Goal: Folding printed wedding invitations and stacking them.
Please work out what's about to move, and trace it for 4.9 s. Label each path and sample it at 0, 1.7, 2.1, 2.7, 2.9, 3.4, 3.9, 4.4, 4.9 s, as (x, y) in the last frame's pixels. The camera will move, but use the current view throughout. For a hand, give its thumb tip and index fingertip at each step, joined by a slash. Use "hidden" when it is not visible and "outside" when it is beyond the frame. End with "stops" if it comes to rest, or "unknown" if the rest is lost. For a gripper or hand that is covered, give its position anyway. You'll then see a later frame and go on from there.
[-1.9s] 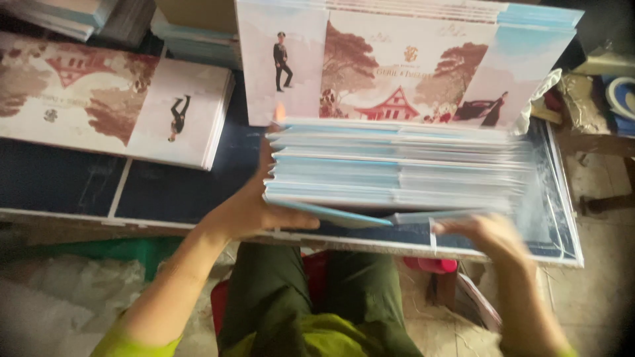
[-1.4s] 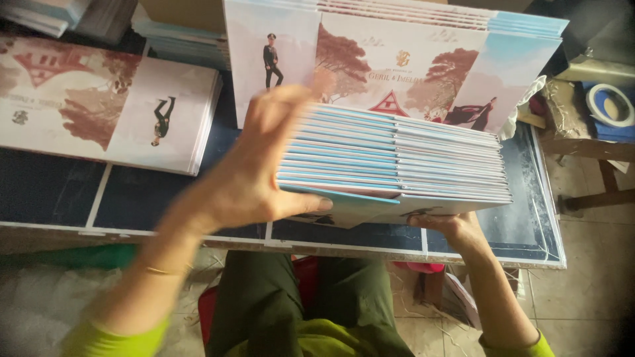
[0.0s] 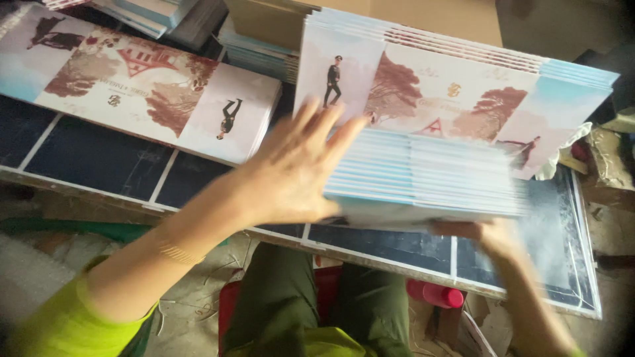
stack of folded invitations: (417, 178) outside outside hidden hidden hidden hidden hidden hidden
stack of unfolded invitations: (129, 79) (129, 79) (129, 79) (155, 66) (144, 68) (145, 134) (354, 175) (446, 126) (437, 121)
right hand: (480, 207)/(482, 190) outside outside (279, 130)/(279, 139) (266, 141)/(265, 155) (265, 231)/(250, 205) (502, 224)/(512, 219) (562, 148)/(579, 135) (527, 152)/(567, 117)

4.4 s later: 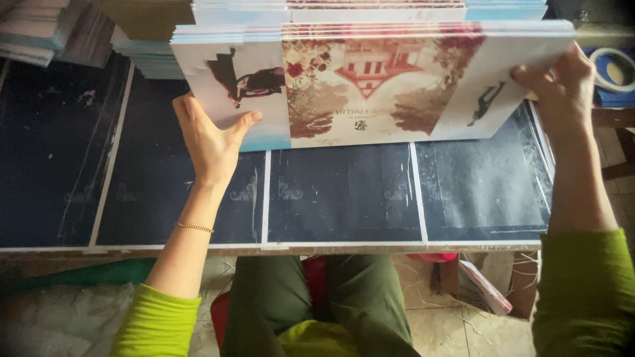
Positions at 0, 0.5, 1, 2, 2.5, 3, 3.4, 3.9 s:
stack of unfolded invitations: (372, 87) (361, 85) (343, 108) stops
gatefold wedding invitation: hidden (366, 82) (383, 151) (373, 188) (374, 197) (377, 192) (377, 191) (355, 200)
gatefold wedding invitation: hidden hidden (383, 108) (367, 87) stops
left hand: (260, 116)/(206, 90) (259, 90)/(254, 12) (292, 171)/(268, 135) unknown
right hand: (517, 71)/(532, 51) (483, 83)/(516, 32) (537, 135)/(543, 115) (490, 213)/(523, 184) (486, 218)/(516, 190) (489, 219)/(518, 192) (494, 216)/(527, 198) (420, 190)/(420, 160)

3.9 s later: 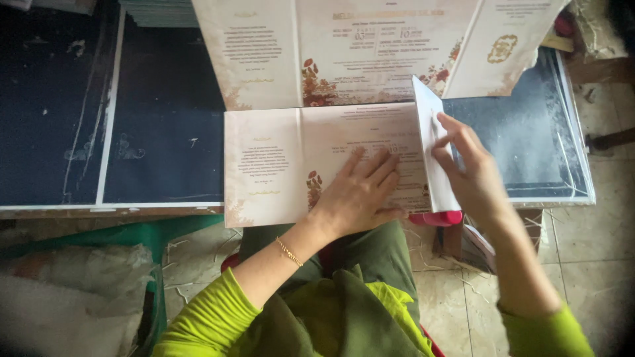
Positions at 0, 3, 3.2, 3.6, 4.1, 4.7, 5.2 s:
gatefold wedding invitation: (382, 45) (394, 44) (402, 71) (422, 129) (368, 162) (357, 166) (359, 163)
left hand: (404, 215)/(398, 173) outside unknown
right hand: (435, 151)/(436, 120) (348, 232)/(367, 172) (348, 231)/(366, 172) (353, 224)/(366, 192) (468, 217)/(463, 193) (366, 231)/(375, 182) (367, 225)/(375, 181)

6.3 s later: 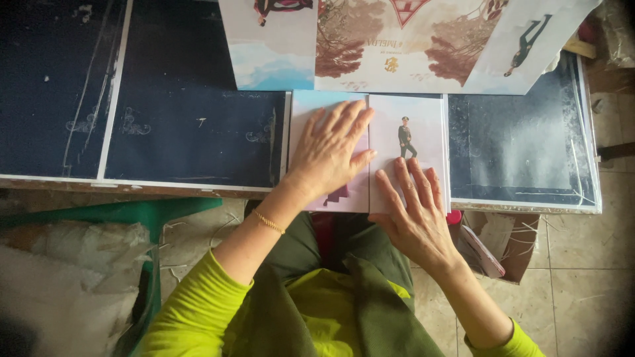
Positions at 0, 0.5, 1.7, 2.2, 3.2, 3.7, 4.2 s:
gatefold wedding invitation: (399, 40) (399, 40) hidden (387, 163) (376, 157) stops
left hand: (376, 150)/(370, 105) (383, 136)/(364, 90) unknown
right hand: (370, 216)/(381, 172) (368, 215)/(380, 174) (355, 222)/(367, 182) (371, 216)/(369, 198) (378, 221)/(390, 178) (378, 222)/(386, 182) (379, 222)/(399, 173)

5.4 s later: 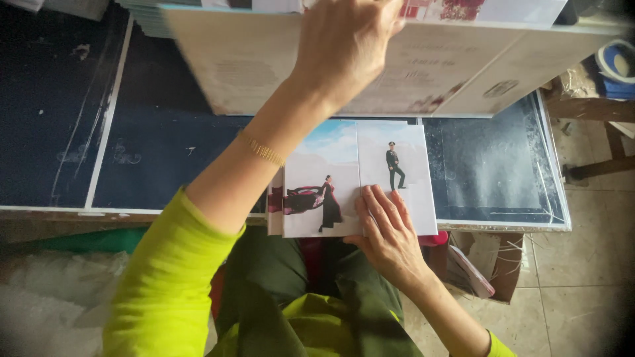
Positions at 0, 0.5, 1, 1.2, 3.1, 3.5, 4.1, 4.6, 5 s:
gatefold wedding invitation: (392, 69) (364, 175) (359, 175) (358, 172) (355, 176) (355, 176) hidden hidden hidden
gatefold wedding invitation: hidden (374, 67) (374, 67) (374, 67) hidden hidden (371, 177) (372, 183) (366, 184)
left hand: (400, 17)/(393, 6) (359, 124)/(353, 120) (360, 130)/(348, 119) (356, 132)/(347, 119) unknown
right hand: (347, 238)/(360, 198) (355, 245)/(364, 218) (465, 210)/(474, 187) (367, 242)/(387, 182) (344, 235)/(352, 197) (344, 235)/(352, 196) (379, 243)/(388, 229) (476, 230)/(481, 205) (366, 254)/(382, 189)

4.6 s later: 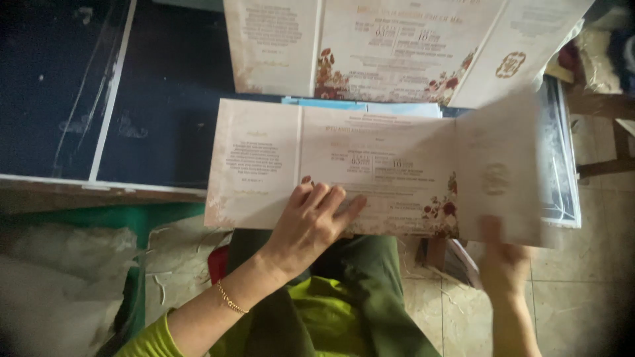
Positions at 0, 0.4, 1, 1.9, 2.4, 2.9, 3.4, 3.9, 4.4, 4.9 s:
gatefold wedding invitation: (402, 48) (402, 48) (402, 48) (402, 48) (402, 48) (404, 54) (381, 166) (377, 168) (367, 161) (372, 162)
left hand: (336, 218)/(362, 201) (299, 216)/(295, 195) (384, 174)/(381, 117) (381, 158)/(369, 106) (373, 128)/(372, 86) outside (373, 110)/(359, 103) (372, 125)/(360, 109) (336, 105)/(344, 90) (322, 125)/(309, 103)
right hand: (481, 220)/(487, 196) (370, 242)/(389, 177) (368, 237)/(388, 182) (374, 239)/(388, 181) (360, 227)/(370, 196) (358, 227)/(369, 199) (368, 230)/(370, 210) (471, 243)/(483, 213) (371, 229)/(380, 174) (369, 229)/(381, 176)

